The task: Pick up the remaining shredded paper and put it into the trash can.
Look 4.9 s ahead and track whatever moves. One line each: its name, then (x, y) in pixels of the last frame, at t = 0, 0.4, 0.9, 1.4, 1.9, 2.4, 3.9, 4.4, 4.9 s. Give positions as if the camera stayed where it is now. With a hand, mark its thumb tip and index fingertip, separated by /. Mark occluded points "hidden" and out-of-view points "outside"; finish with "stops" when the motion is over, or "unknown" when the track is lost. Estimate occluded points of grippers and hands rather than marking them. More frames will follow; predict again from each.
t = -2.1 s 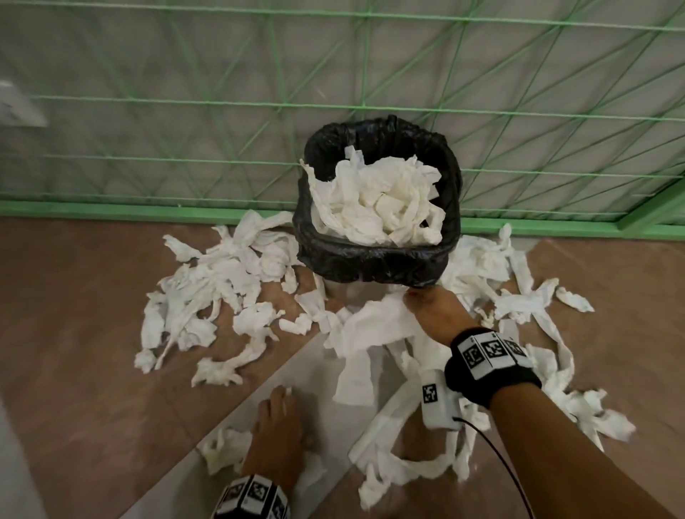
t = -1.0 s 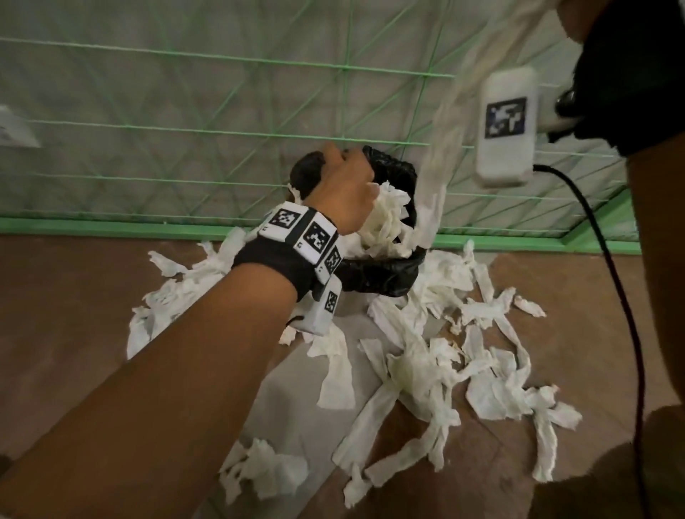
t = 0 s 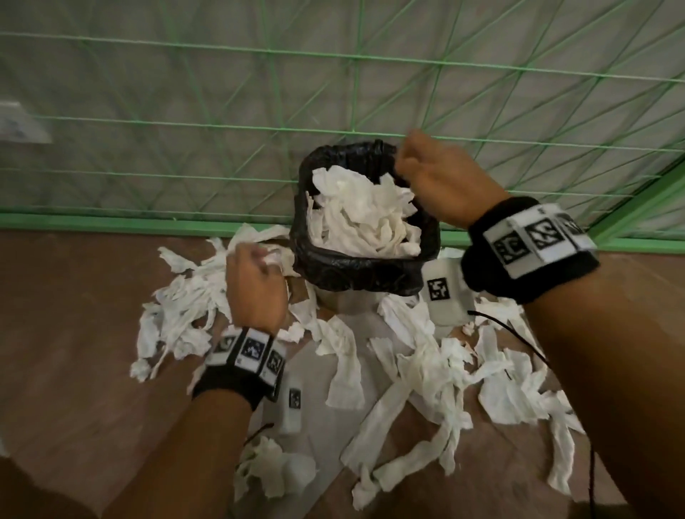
short white paper strip: (344, 364) (344, 364) (361, 345) (348, 355) (338, 362) (338, 362) (304, 193) hidden hidden
folded white paper piece: (402, 319) (402, 319) (402, 319) (402, 319) (402, 319) (402, 319) (516, 237) (411, 154) (397, 186)
left hand: (267, 267)/(265, 254) (347, 395)/(360, 372) (349, 349)/(346, 353) (420, 320)/(410, 334) (389, 173)/(384, 181) (357, 189)/(371, 153) (290, 148)/(301, 152) (354, 202)/(376, 173) (272, 315)/(258, 290)
right hand: (406, 163)/(400, 171) (422, 376)/(427, 363) (425, 374)/(429, 365) (434, 345)/(437, 353) (519, 188)/(504, 220) (438, 121)/(430, 127) (535, 190)/(528, 214) (398, 101)/(396, 115) (454, 206)/(457, 209)

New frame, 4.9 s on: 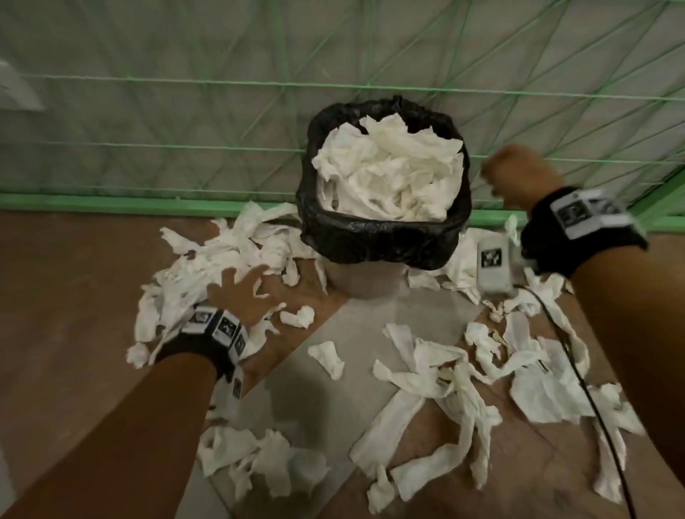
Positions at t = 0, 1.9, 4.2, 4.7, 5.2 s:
tangled long paper strips: (462, 433) (462, 433) hidden (387, 162) (398, 165)
twisted white paper scrap: hidden hidden hidden (258, 347) (235, 86)
left hand: (279, 297)/(264, 271) (408, 160)/(403, 182) unknown

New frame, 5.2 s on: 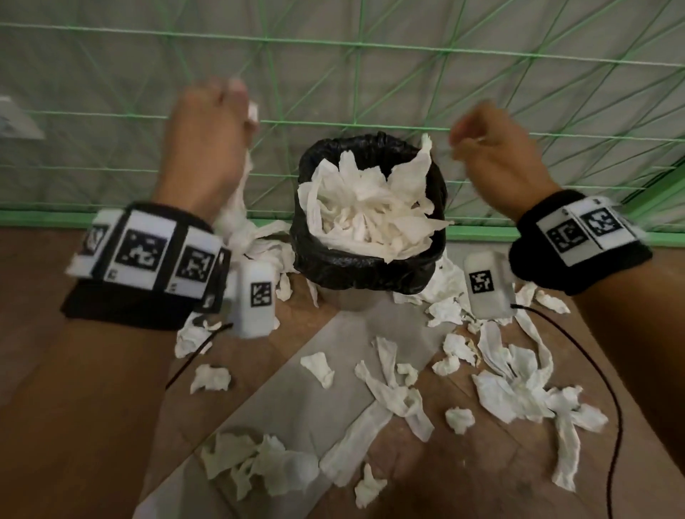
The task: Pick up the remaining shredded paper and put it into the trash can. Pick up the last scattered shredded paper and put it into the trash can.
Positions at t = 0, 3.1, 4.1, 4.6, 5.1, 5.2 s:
small white paper wad: (369, 488) (369, 488) (444, 115) hidden hidden hidden
white tissue scraps: (293, 471) (293, 471) (293, 471) (310, 417) (326, 365) (334, 356)
left hand: (242, 81)/(263, 121) (349, 66)/(370, 76) (312, 465)/(315, 363) unknown
right hand: (455, 143)/(447, 137) (358, 453)/(375, 442) (427, 116)/(432, 105) unknown

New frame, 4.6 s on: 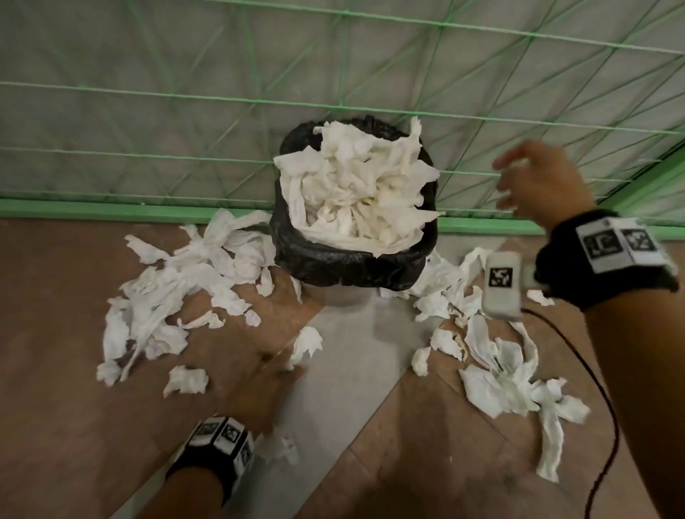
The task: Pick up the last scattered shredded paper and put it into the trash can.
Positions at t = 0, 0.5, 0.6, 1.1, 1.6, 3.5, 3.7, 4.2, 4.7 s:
white tissue scraps: (297, 417) (311, 366) (319, 358) (357, 128) hidden hidden hidden hidden hidden
broad white paper piece: (483, 391) (483, 391) (483, 391) (483, 328) (369, 164) (364, 183) hidden hidden hidden
knotted white paper strip: (553, 417) (553, 417) (553, 417) (553, 417) (553, 417) hidden hidden (353, 187) hidden
bunch of shredded paper: (161, 291) (161, 291) (161, 291) hidden hidden hidden hidden (222, 91) (367, 175)

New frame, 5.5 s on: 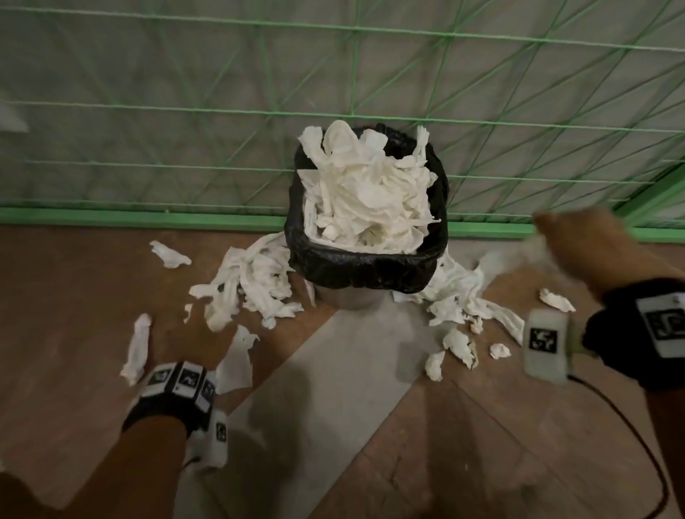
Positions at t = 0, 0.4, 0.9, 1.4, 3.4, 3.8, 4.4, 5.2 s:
crumpled white paper strip: (514, 257) (432, 61) (364, 191) hidden hidden hidden hidden hidden
white paper scrap: (236, 362) (235, 351) (248, 284) (292, 44) hidden hidden hidden hidden
crumpled white tissue: (217, 302) (217, 302) (217, 302) (217, 302) (217, 302) (215, 243) (379, 103) (369, 180)
curved white paper strip: (505, 319) (505, 319) (505, 319) (505, 319) (505, 319) (505, 319) (503, 332) (404, 140)
left hand: (242, 318)/(209, 297) (245, 367)/(236, 340) (193, 274)/(201, 278) outside/(308, 22) (249, 339)/(251, 341) (208, 209)/(203, 216) (353, 7)/(350, 2) (351, 158)/(338, 137)
right hand: (541, 217)/(546, 241) outside/(462, 38) (352, 216)/(358, 212) (489, 149)/(476, 141) (498, 149)/(488, 165) (466, 335)/(480, 323) (516, 322)/(508, 325) (404, 99)/(427, 111)

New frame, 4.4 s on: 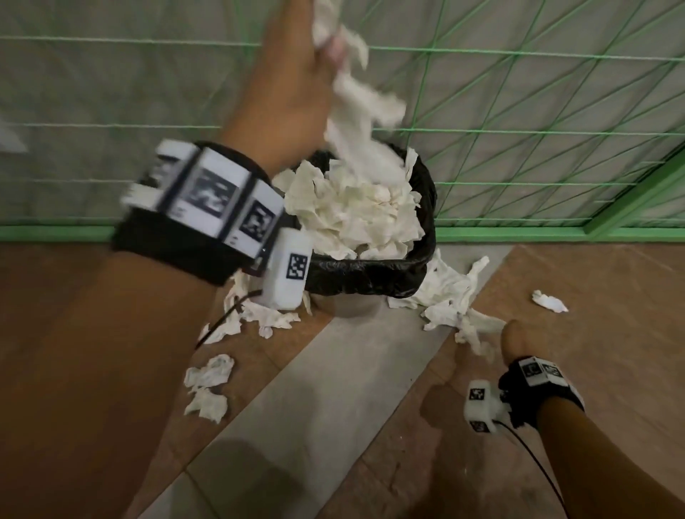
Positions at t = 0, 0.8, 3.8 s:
crumpled white tissue: (359, 118) (355, 190) hidden
curved white paper strip: (479, 330) (384, 151) hidden
narrow white paper strip: (125, 358) (125, 358) (308, 105)
left hand: (330, 31)/(329, 26) (337, 170)/(325, 149) (298, 6)/(313, 6)
right hand: (508, 324)/(500, 327) (386, 112)/(408, 123) (429, 353)/(437, 339)

